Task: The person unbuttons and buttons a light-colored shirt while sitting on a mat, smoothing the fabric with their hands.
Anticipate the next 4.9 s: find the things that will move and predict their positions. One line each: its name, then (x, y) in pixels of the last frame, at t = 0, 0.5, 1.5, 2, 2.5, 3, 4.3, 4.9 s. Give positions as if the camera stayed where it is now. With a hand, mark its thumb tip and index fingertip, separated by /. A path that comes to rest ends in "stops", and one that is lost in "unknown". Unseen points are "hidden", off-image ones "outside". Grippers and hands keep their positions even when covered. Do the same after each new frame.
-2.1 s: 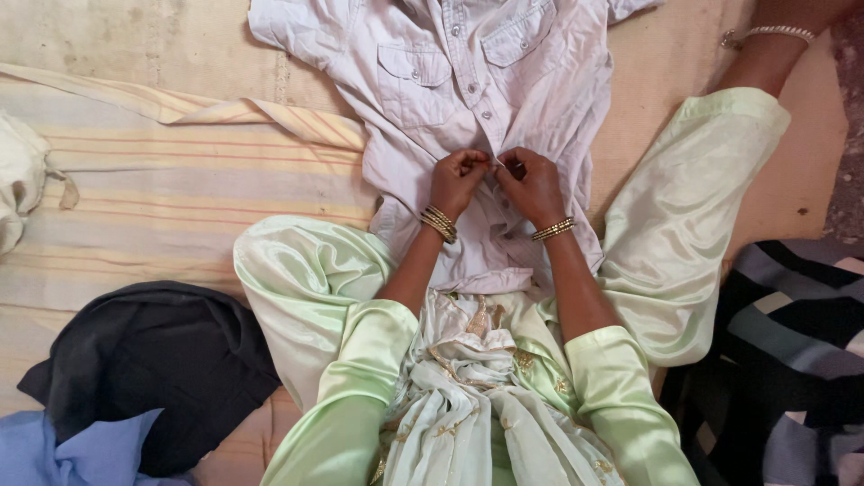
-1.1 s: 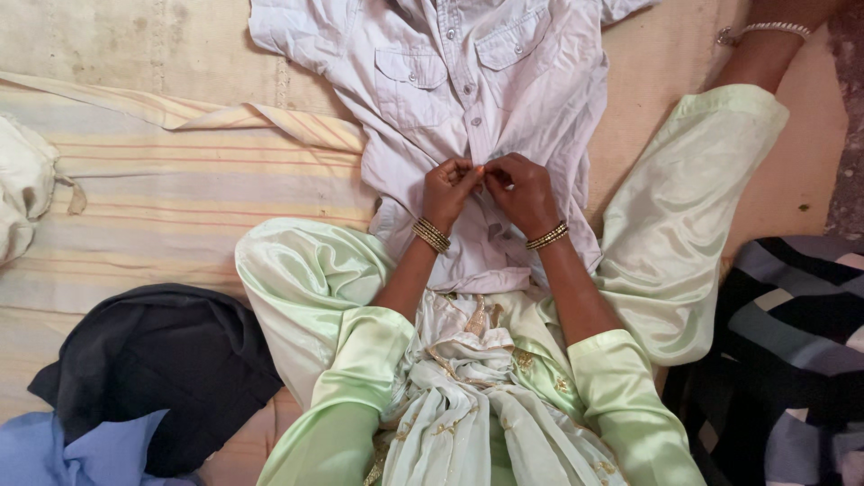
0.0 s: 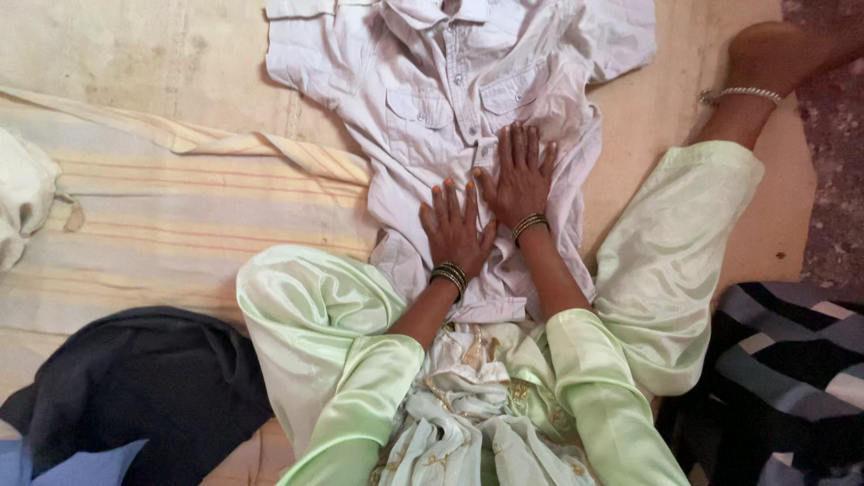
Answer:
pale lavender short-sleeved button-up shirt: (481, 162) (483, 147) (490, 135) (504, 142) (511, 148) (502, 241) (494, 231) (501, 207)
left hand: (493, 224)/(468, 182) (496, 214)/(467, 173) (500, 207)/(472, 175) (473, 223)/(434, 187) (418, 235)/(412, 211) (399, 361)/(388, 319) (334, 92)/(287, 69) (368, 73)/(326, 50)
right hand: (475, 169)/(507, 126) (558, 53)/(628, 20) (458, 150)/(475, 105) (520, 207)/(564, 167) (567, 249)/(572, 219) (550, 384)/(593, 391) (475, 40)/outside (466, 92)/(486, 42)

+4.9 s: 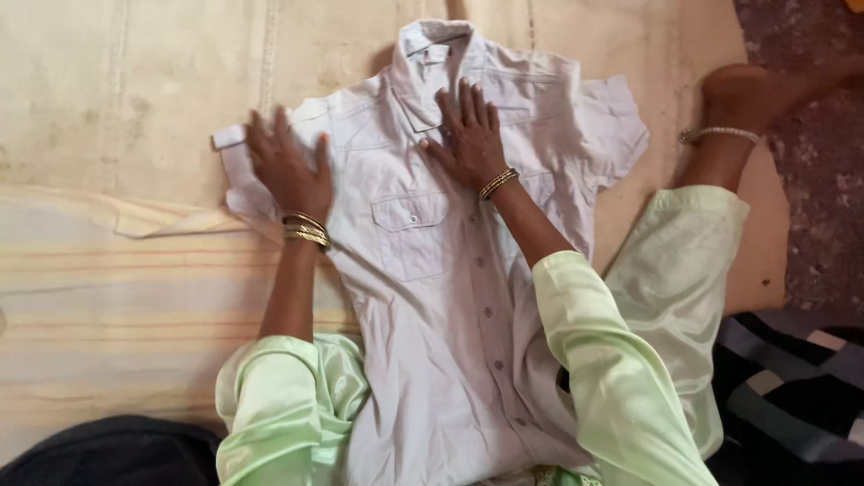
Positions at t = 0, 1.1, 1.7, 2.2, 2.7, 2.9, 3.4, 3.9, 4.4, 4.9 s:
pale lavender short-sleeved button-up shirt: (475, 263) (466, 264) (462, 271) (465, 278) (446, 186) (452, 188) (456, 169) (473, 196) (476, 201) (472, 191)
left hand: (320, 135)/(268, 113) (419, 152)/(380, 106) (393, 151)/(358, 113) (323, 118)/(305, 108) (417, 107)/(391, 77) (437, 185)/(403, 144) (411, 235)/(374, 195) (495, 350)/(460, 307) (478, 316)/(485, 313) (468, 315)/(472, 317)
right hand: (427, 144)/(445, 93) (453, 146)/(480, 98) (450, 192)/(466, 144) (512, 106)/(524, 74) (471, 95)/(492, 55) (448, 203)/(473, 154) (550, 212)/(556, 186) (525, 374)/(530, 341) (520, 407)/(511, 355) (545, 361)/(540, 329)

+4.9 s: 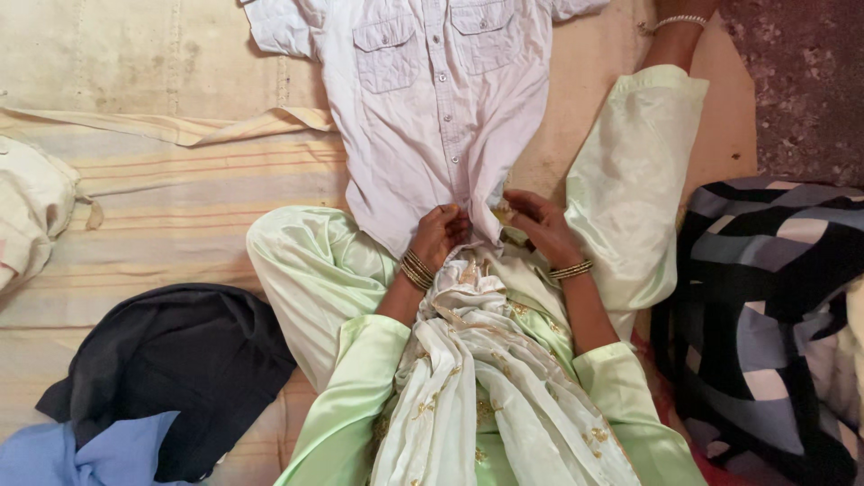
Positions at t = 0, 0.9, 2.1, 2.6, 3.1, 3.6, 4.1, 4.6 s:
left hand: (453, 210)/(457, 213) (440, 199)/(448, 203) (455, 212)/(455, 202) (481, 228)/(470, 213) (407, 211)/(381, 194) (383, 243)/(384, 237) (393, 234)/(385, 220) (472, 231)/(454, 209)
right hand: (510, 218)/(505, 193) (486, 233)/(497, 203) (544, 207)/(546, 198) (558, 234)/(560, 204) (542, 233)/(552, 216) (542, 213)/(556, 201) (514, 226)/(528, 213) (553, 210)/(545, 214)

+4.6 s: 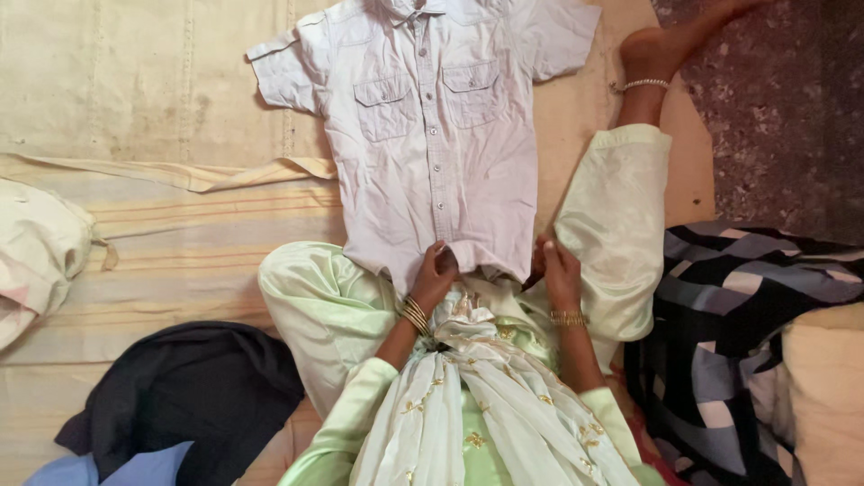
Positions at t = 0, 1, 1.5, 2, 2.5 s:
left hand: (462, 265)/(445, 243) (455, 236)/(452, 232) (438, 226)/(430, 216) (438, 270)/(438, 250) (397, 301)/(399, 300)
right hand: (539, 245)/(531, 248) (589, 235)/(595, 224) (584, 225)/(596, 208) (479, 249)/(474, 235) (478, 298)/(480, 294)

